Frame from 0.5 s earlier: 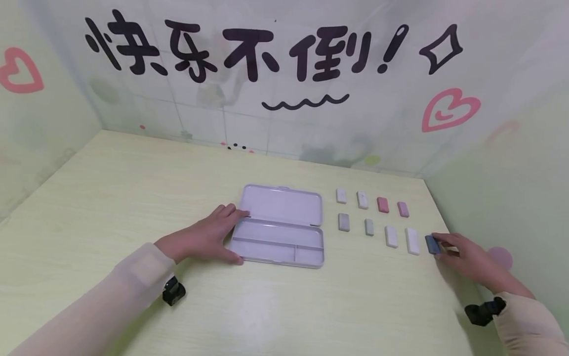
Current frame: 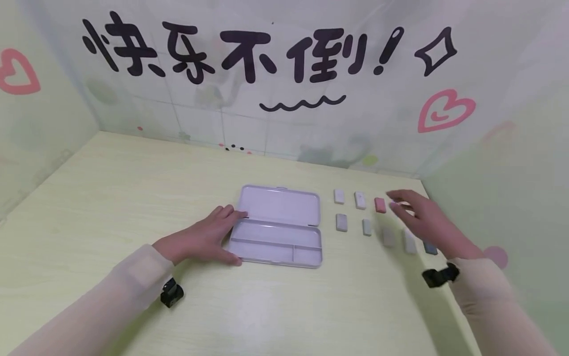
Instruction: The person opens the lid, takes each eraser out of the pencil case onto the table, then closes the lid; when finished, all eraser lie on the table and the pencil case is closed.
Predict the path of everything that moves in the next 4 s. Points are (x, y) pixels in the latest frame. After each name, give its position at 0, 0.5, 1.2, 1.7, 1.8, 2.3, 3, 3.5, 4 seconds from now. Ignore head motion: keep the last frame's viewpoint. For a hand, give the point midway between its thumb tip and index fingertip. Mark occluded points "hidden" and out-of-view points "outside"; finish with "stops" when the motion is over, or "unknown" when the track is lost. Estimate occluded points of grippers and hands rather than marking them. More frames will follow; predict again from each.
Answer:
lavender pencil case: (277, 232) (277, 232) (277, 232) (276, 230) (277, 229) (278, 232) (275, 242) stops
left hand: (245, 240) (244, 240) (243, 237) (238, 228) (237, 228) (239, 231) (244, 239) (252, 238) (252, 242)
right hand: (391, 202) (316, 192) (312, 195) (315, 190) (316, 189) (324, 200) (309, 245) (304, 255) (304, 250)

